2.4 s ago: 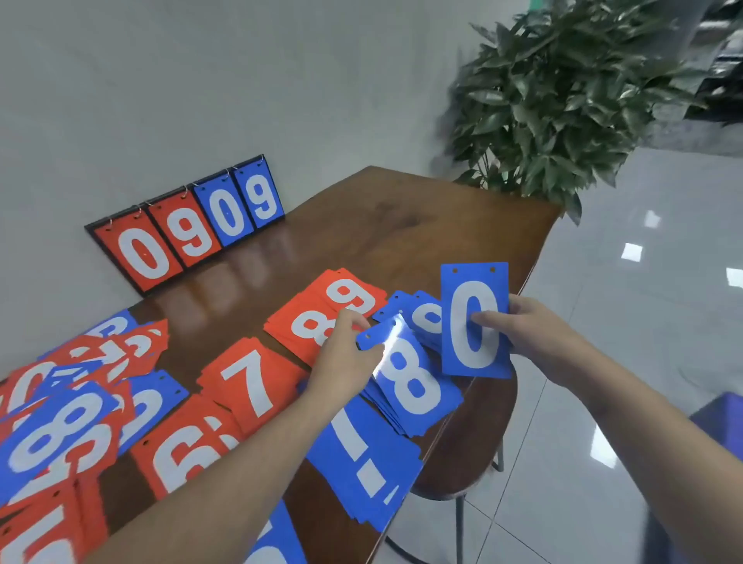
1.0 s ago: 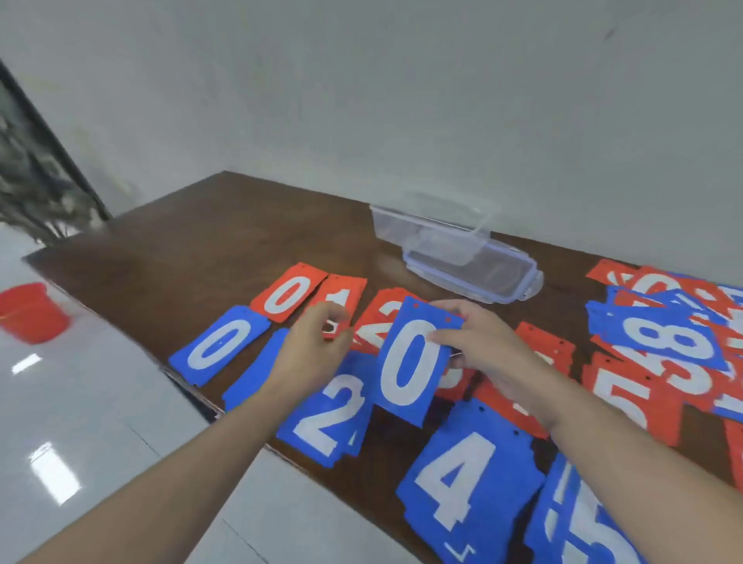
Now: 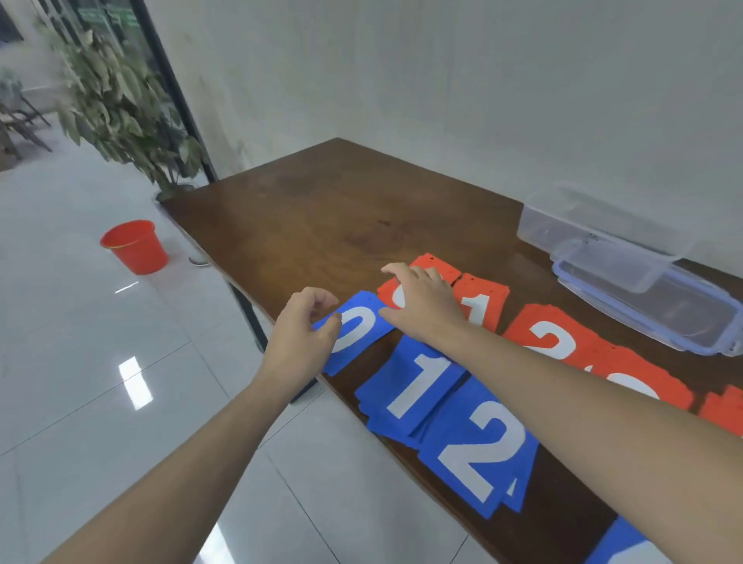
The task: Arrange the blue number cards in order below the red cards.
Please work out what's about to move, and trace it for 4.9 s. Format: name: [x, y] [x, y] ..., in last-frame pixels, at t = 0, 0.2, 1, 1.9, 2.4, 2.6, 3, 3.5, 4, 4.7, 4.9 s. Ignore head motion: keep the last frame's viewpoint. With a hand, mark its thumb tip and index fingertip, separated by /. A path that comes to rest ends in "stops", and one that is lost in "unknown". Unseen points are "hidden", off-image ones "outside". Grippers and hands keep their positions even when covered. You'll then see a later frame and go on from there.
left hand: [334, 314]/[338, 305] [407, 298]/[412, 290] outside outside outside outside outside outside outside outside outside
right hand: [384, 307]/[384, 269] [464, 299]/[459, 275] outside outside outside outside outside outside outside unknown

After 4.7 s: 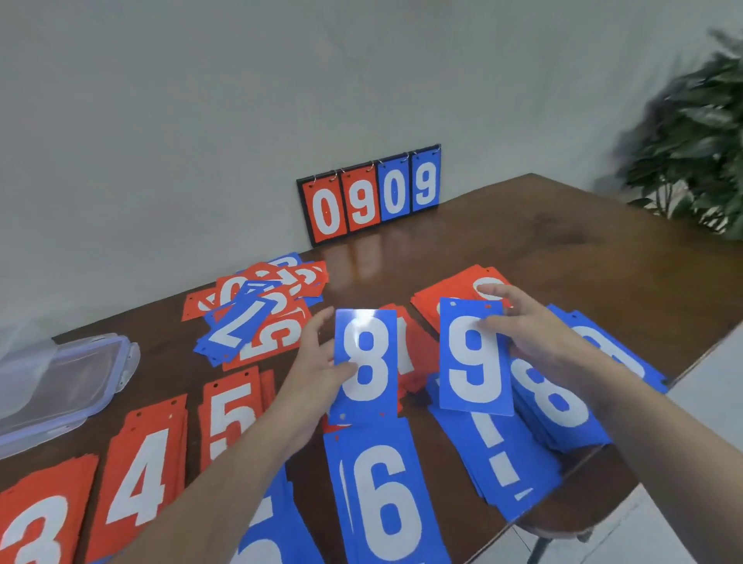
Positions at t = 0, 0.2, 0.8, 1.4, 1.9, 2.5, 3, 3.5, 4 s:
blue 8 card: [365, 363] [404, 348] [492, 326] [532, 351] [538, 369] stops
blue 9 card: [475, 356] [533, 365] [673, 363] [613, 361] [602, 353] stops
blue 7 card: [238, 326] [238, 326] [238, 326] [238, 326] [238, 326] [238, 326] [249, 313] [231, 320] [204, 338]
blue 2 card: hidden hidden hidden hidden hidden hidden [258, 280] [245, 283] [262, 296]
left hand: [366, 358]/[342, 317] [398, 338]/[389, 328] [473, 326]/[475, 308] [522, 319]/[519, 319] [523, 332]/[519, 297] [289, 346]/[284, 319] [249, 334]/[241, 309] [240, 337]/[234, 316] [202, 343]/[199, 327]
right hand: [474, 324]/[471, 295] [532, 335]/[529, 319] [650, 331]/[654, 296] [598, 326]/[605, 309] [587, 315]/[582, 299] [382, 313]/[370, 305] [310, 292]/[298, 286] [264, 290]/[256, 279] [281, 299]/[288, 281]

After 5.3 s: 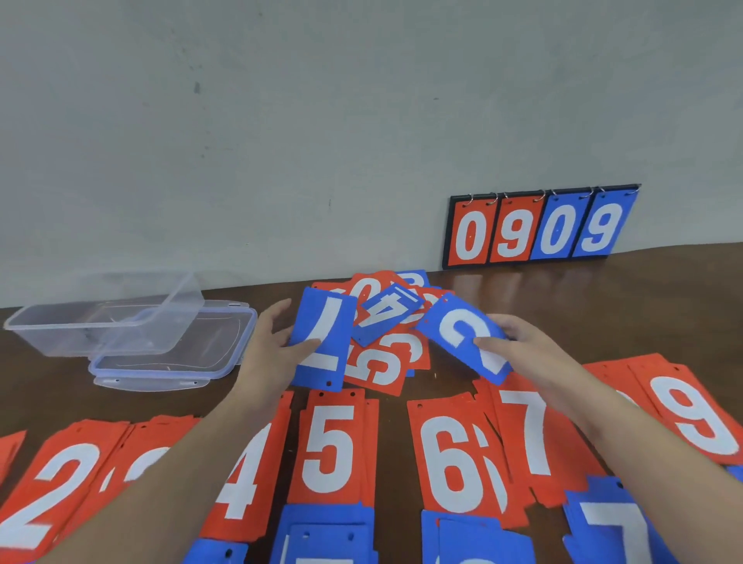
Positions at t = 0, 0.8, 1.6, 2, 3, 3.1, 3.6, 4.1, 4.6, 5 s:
blue 7 card: [322, 338] [240, 423] [328, 476] [558, 526] outside stops
blue 2 card: [467, 336] [370, 415] [449, 423] [690, 492] outside outside [363, 456] outside outside outside
left hand: [320, 334]/[291, 301] [228, 447]/[217, 412] [285, 467]/[289, 433] [528, 477]/[532, 446] [630, 501]/[644, 485] [598, 480]/[612, 468] [261, 459]/[268, 450] outside outside [222, 411]/[230, 399]
right hand: [472, 335]/[478, 323] [384, 405]/[386, 406] [469, 422]/[457, 412] [716, 501]/[690, 484] outside outside [372, 471]/[397, 365] outside/[22, 543] outside/[32, 551] [280, 425]/[282, 423]

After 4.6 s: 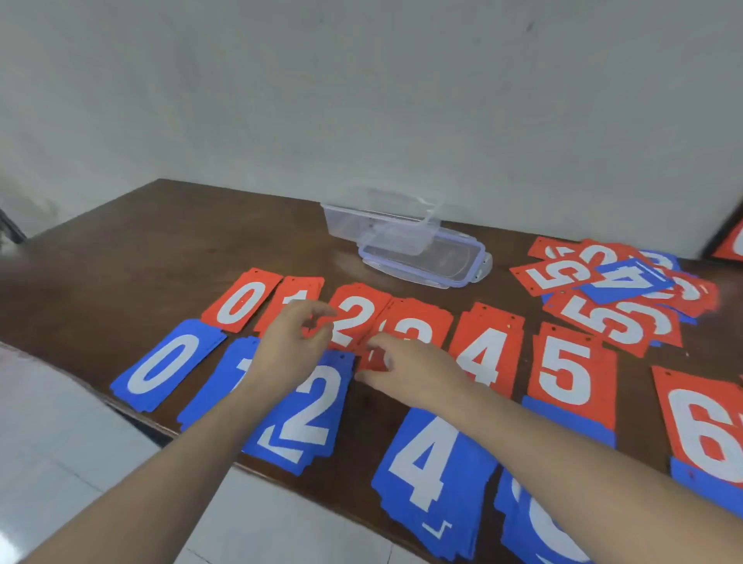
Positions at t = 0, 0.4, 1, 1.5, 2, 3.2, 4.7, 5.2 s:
red 5 card: [554, 274] [554, 274] [554, 274] [574, 266] [557, 276] [572, 284] [584, 348] [574, 370]
blue 3/4 card: [623, 280] [623, 280] [623, 280] [617, 283] [631, 285] [675, 319] outside outside
left hand: [329, 320]/[338, 312] [498, 303]/[510, 295] [596, 302]/[591, 279] [610, 299]/[586, 265] [561, 282]/[555, 256] [576, 280]/[570, 256] [554, 326]/[569, 320] [573, 331]/[581, 308]
right hand: [353, 370]/[361, 344] [546, 331]/[540, 332] [684, 325]/[683, 309] [615, 302]/[611, 270] [630, 291]/[633, 282] [699, 308]/[691, 298] outside outside

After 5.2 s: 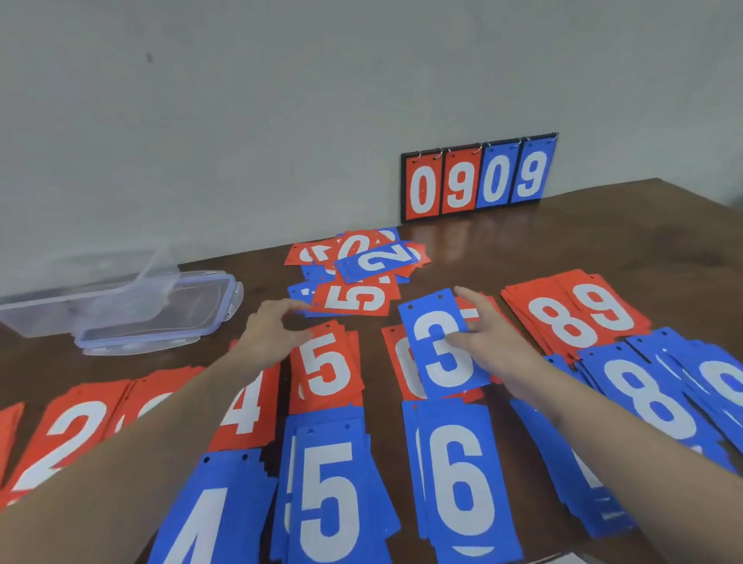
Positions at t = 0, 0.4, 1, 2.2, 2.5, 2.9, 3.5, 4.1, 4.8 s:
blue 3/4 card: [443, 344] [288, 385] outside hidden hidden hidden hidden hidden outside
blue 2 card: [377, 261] [377, 261] [377, 261] [377, 261] [370, 260] [380, 258] [400, 249] [363, 303] [232, 348]
red 5 card: [352, 299] [352, 299] [352, 299] [352, 299] [351, 297] [351, 298] [329, 279] [307, 286] [195, 329]
left hand: [312, 331]/[310, 307] [151, 383]/[158, 365] outside [328, 325]/[325, 300] [342, 313]/[340, 286] [339, 307]/[342, 286] [322, 290]/[320, 267] [299, 305]/[299, 290] [182, 365]/[169, 326]
right hand: [443, 339]/[448, 297] [287, 380]/[281, 324] [95, 502]/[91, 488] [397, 303]/[394, 294] [374, 279]/[372, 261] [350, 271]/[357, 252] [383, 263]/[382, 262] [382, 312]/[364, 291] [185, 394]/[187, 377]

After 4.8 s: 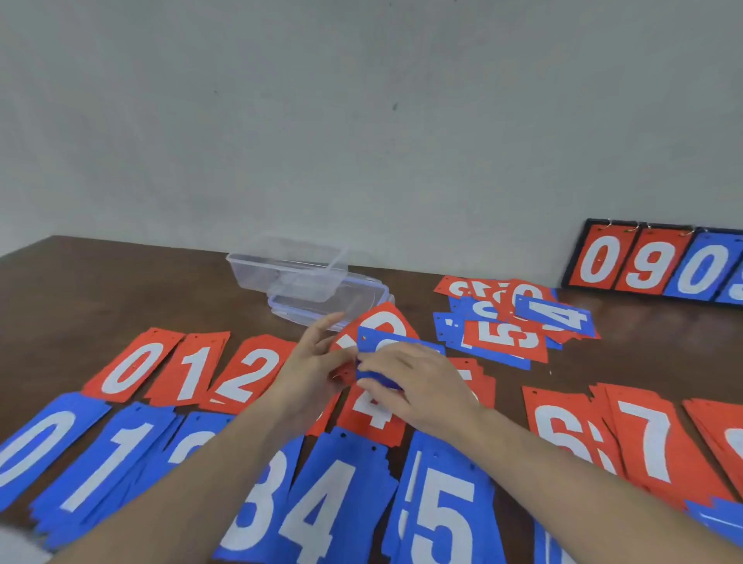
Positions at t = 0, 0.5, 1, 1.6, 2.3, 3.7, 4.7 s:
blue 2 card: [398, 352] [320, 429] [334, 406] [416, 388] [354, 393] hidden hidden
red 5 card: [377, 326] [294, 371] [346, 351] [534, 372] [458, 399] stops
left hand: [359, 351]/[357, 316] [273, 383]/[269, 320] [316, 359]/[298, 334] [401, 367]/[392, 343] [342, 373]/[348, 343] [429, 350]/[438, 335] [477, 317]/[476, 300]
right hand: [362, 375]/[359, 362] [311, 377]/[309, 356] [352, 369]/[356, 356] [526, 372]/[545, 350] [459, 395]/[486, 332] [544, 367]/[540, 347] [523, 315]/[532, 297]

